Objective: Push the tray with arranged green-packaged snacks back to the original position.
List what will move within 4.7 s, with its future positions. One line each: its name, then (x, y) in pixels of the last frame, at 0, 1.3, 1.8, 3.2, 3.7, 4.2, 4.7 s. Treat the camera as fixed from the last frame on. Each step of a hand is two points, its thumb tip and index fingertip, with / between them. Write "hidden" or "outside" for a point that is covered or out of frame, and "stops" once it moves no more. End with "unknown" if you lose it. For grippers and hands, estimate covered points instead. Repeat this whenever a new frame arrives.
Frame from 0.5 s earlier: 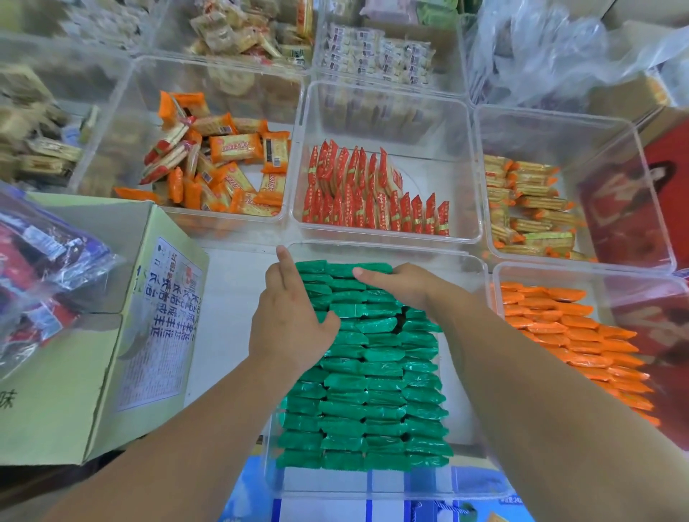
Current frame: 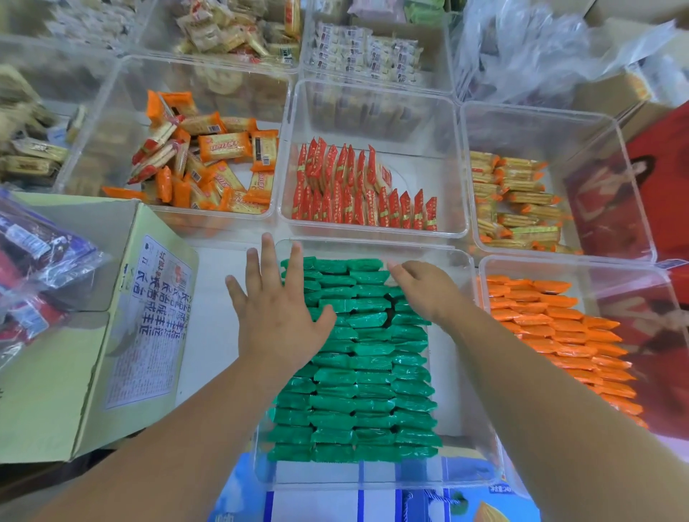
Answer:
left hand: (329, 303)/(290, 242) (335, 312)/(329, 274) (340, 314)/(335, 274) (363, 357)/(341, 296) (337, 448)/(317, 382) stops
right hand: (391, 257)/(393, 278) (397, 268)/(394, 276) (346, 320)/(356, 270) (387, 382)/(409, 319) (402, 433)/(411, 406) (395, 431)/(420, 411) (404, 392)/(440, 347)

